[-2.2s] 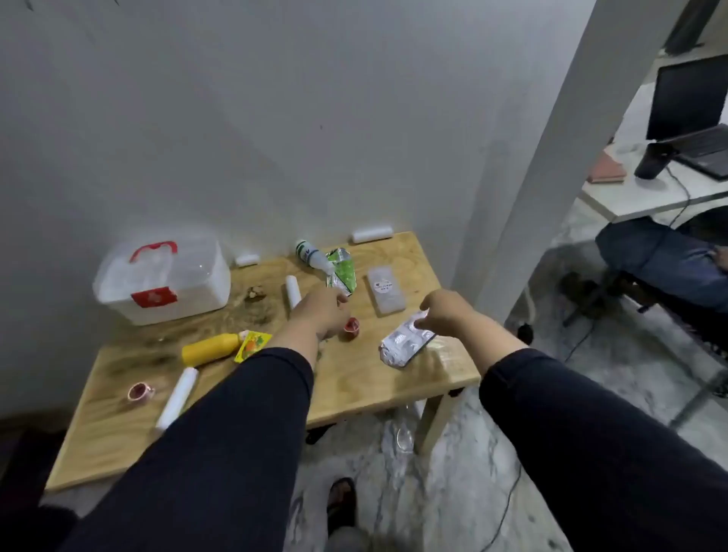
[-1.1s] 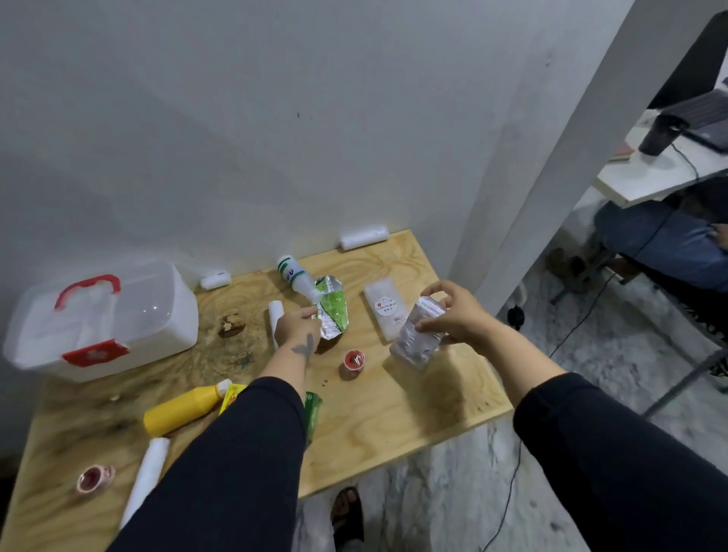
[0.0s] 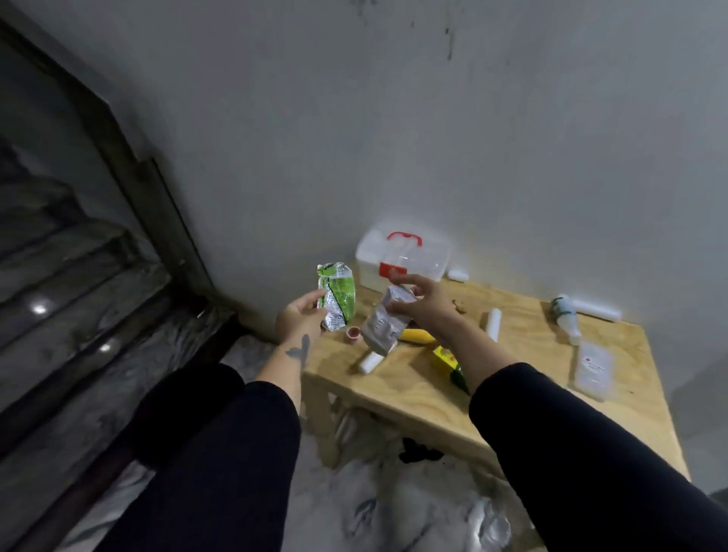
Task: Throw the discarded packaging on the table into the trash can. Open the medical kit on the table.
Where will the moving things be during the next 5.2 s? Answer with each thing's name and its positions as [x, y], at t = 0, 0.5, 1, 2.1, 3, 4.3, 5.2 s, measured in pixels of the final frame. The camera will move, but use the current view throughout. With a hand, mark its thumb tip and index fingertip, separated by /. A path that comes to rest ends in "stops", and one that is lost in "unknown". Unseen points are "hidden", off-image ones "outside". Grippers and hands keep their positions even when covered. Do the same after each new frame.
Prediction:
silver foil wrapper: [387, 320] [177, 345] [180, 390] hidden hidden hidden hidden
green foil wrapper: [336, 296] [145, 339] [151, 391] hidden hidden hidden hidden
left hand: [327, 311]/[326, 291] [133, 358]/[136, 341] [147, 401]/[149, 395] [208, 302]/[224, 290] [376, 261]/[393, 234] [383, 233]/[397, 208] [396, 192]/[407, 168]
right hand: [388, 310]/[390, 281] [172, 336]/[176, 315] [173, 386]/[178, 367] [240, 313]/[254, 289] [394, 272]/[402, 241] [398, 256]/[405, 238] [417, 267]/[444, 253]

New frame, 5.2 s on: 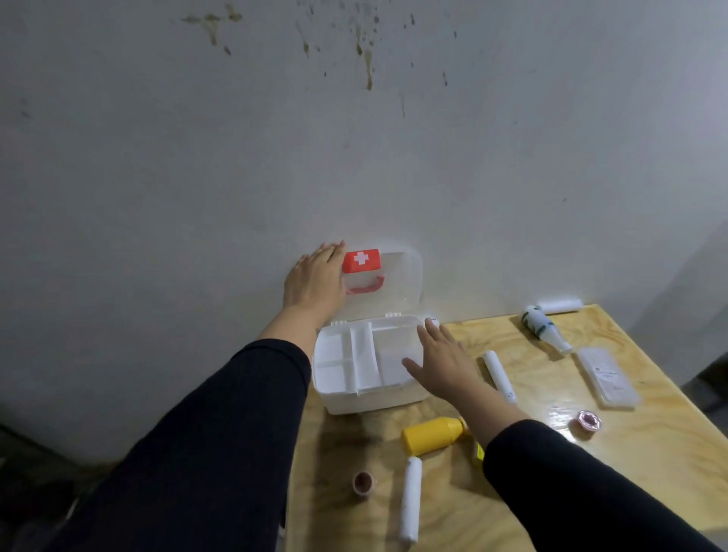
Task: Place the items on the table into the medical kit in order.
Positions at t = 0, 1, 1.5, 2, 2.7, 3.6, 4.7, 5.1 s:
green and yellow carton: [479, 453] [519, 458] [516, 375] [404, 340] [382, 356] [385, 363] stops
flat clear plastic case: [606, 377] [606, 377] [606, 377] [606, 377] [606, 377] [606, 377] [645, 325] [515, 290]
left hand: [339, 271]/[339, 235] [425, 411]/[436, 364] [419, 386]/[410, 344] [358, 375]/[332, 347] [358, 378]/[337, 349] [514, 404]/[501, 399] [567, 350]/[552, 346] [471, 321]/[455, 311]
right hand: [403, 355]/[420, 320] [557, 490]/[539, 448] [528, 395]/[532, 353] [417, 343]/[415, 318] [387, 364]/[373, 339] [574, 403]/[584, 398] [651, 323]/[653, 311] [522, 287]/[520, 277]

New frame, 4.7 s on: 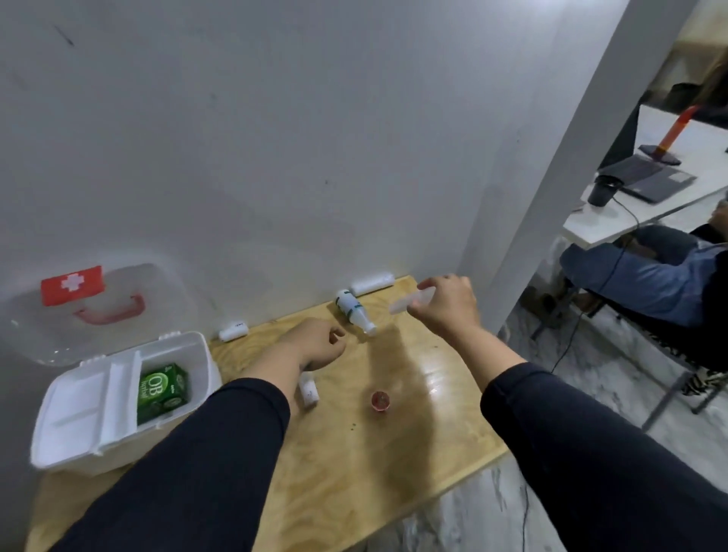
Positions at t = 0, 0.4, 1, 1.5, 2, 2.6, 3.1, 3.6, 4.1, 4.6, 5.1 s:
flat clear plastic case: [411, 300] [269, 291] [153, 374] [157, 383] [152, 378] stops
yellow bottle with white cap: [214, 467] [214, 467] [214, 467] [214, 467] [214, 467] [221, 435] [222, 337] [177, 362] [186, 360] stops
left hand: [346, 339]/[343, 334] [234, 332]/[228, 320] [138, 425]/[104, 382] [139, 423]/[104, 382] [139, 423]/[103, 384] [138, 424]/[105, 384] [135, 423]/[106, 385] [138, 422]/[107, 381] [140, 361]/[129, 332] [308, 323]/[310, 314] [335, 331]/[332, 325]
right hand: [413, 298]/[420, 284] [271, 288]/[277, 275] [171, 380]/[165, 360] [168, 382]/[150, 365] [240, 408]/[231, 399] [249, 417]/[247, 397] [220, 309]/[225, 287] [173, 338]/[166, 323] [192, 330]/[188, 314] [351, 296]/[350, 288] [364, 321]/[357, 303]

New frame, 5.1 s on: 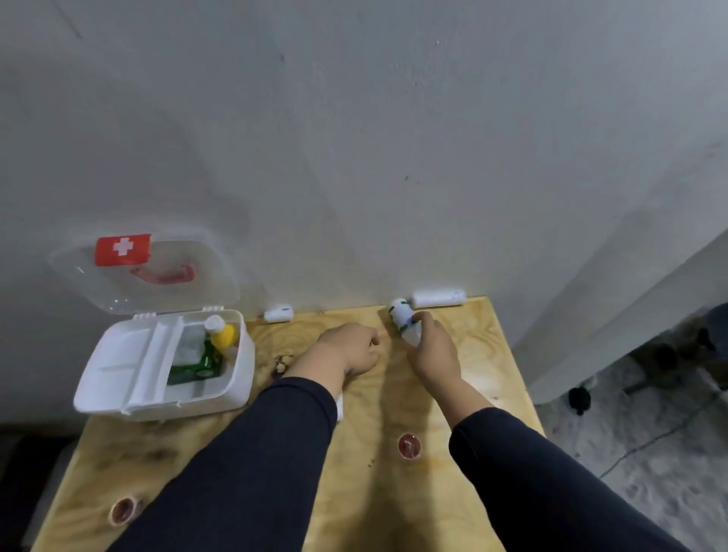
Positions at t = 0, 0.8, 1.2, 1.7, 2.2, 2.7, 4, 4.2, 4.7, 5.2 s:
white bottle with green label: [406, 321] [305, 285] [205, 336] [218, 365] stops
medium white bandage roll: [438, 298] [438, 298] [438, 298] [438, 298] [438, 298] [438, 298] [357, 353] [356, 364] [306, 310] [153, 325]
white bandage roll: [339, 406] [339, 406] [339, 406] [339, 406] [339, 406] [339, 406] [332, 386] [335, 372] [281, 322] [126, 336]
left hand: [379, 350]/[379, 338] [265, 314]/[271, 297] [180, 371]/[184, 335] [185, 387]/[178, 347] [249, 330]/[262, 312] [336, 342]/[339, 336] [315, 378]/[319, 384] [302, 391]/[309, 385] [229, 336]/[249, 307] [137, 407]/[137, 369]
right hand: [416, 344]/[414, 320] [298, 263]/[300, 240] [193, 312]/[192, 295] [210, 362]/[207, 340] [309, 335]/[312, 321] [424, 321]/[412, 308] [317, 371]/[343, 373] [344, 377]/[349, 376] [272, 322]/[290, 264] [128, 354]/[120, 301]

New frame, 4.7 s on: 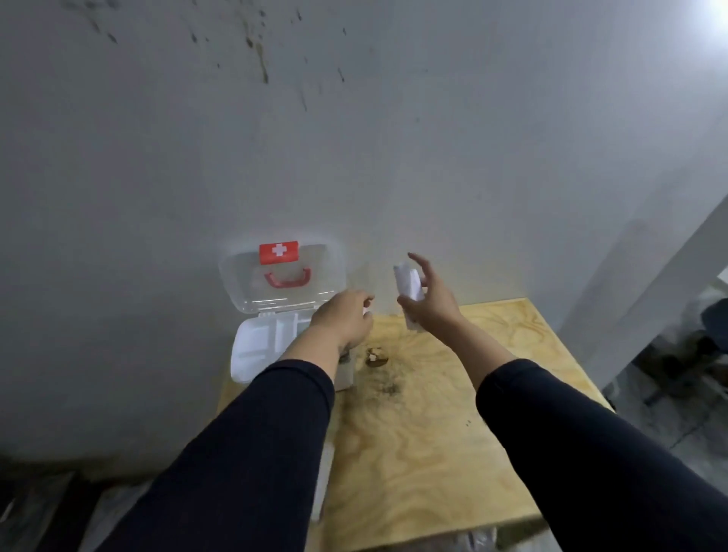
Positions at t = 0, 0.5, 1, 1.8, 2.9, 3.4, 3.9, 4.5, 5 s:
medium white bandage roll: [416, 291] [307, 305] [308, 350] stops
white bandage roll: [406, 296] [296, 309] [302, 352] [305, 358] stops
short white bandage roll: [364, 316] [364, 316] [364, 316] [364, 316] [373, 328] [361, 418] [341, 433] [302, 314] [279, 319]
long white bandage roll: [322, 480] [322, 480] [322, 480] [322, 480] [322, 480] [322, 480] [325, 472] [293, 347] [280, 355]
left hand: [368, 308]/[372, 291] [288, 374]/[276, 350] [279, 383]/[271, 368] [298, 359]/[288, 342] [297, 353]/[286, 334] [272, 383]/[271, 353] [271, 387]/[271, 356] [271, 370]/[244, 330] [266, 372]/[240, 329]
right hand: [400, 296]/[410, 254] [299, 322]/[293, 283] [307, 359]/[299, 337] [381, 330]/[370, 319] [378, 332]/[367, 326] [347, 425]/[351, 414] [315, 449]/[332, 421] [282, 328]/[293, 303] [275, 326]/[263, 312]

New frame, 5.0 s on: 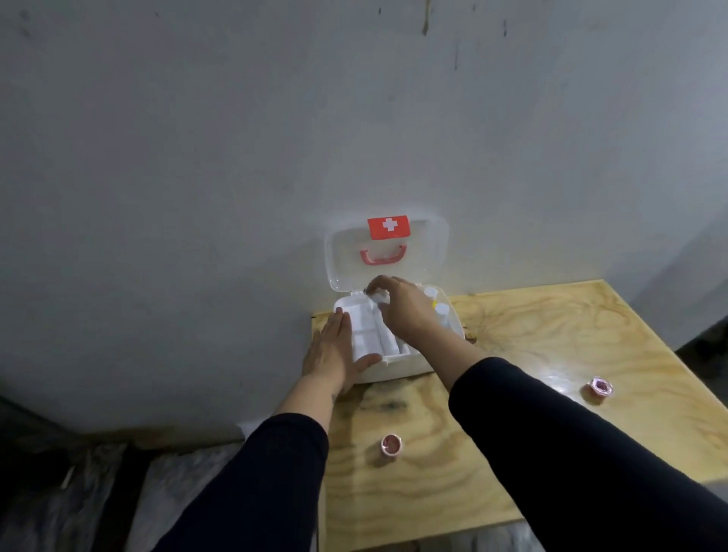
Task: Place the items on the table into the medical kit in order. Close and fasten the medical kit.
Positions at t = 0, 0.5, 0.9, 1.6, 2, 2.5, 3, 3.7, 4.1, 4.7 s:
short white bandage roll: [381, 296] [360, 348] stops
red and white tape roll: [391, 445] [391, 445] [391, 445] [541, 398] [603, 377] [576, 335] [437, 286] [347, 307] stops
red and white tape roll: [599, 388] [599, 388] [599, 388] [599, 388] [606, 389] [573, 344] [434, 295] [388, 303] [365, 308] [361, 317]
left hand: [378, 349]/[340, 305] [355, 380]/[334, 338] [360, 439]/[358, 422] [503, 423]/[491, 403] [551, 398]/[536, 384] [542, 360]/[526, 346] [404, 322]/[386, 298] [386, 357]/[349, 321] [386, 357]/[342, 314] [380, 354]/[347, 318]
right hand: [385, 303]/[370, 288] [370, 345]/[353, 325] [379, 435]/[372, 413] [538, 399]/[528, 388] [608, 373]/[599, 365] [577, 339]/[565, 330] [435, 293]/[427, 278] [347, 309]/[336, 296] [360, 322]/[354, 308] [358, 321]/[352, 297]

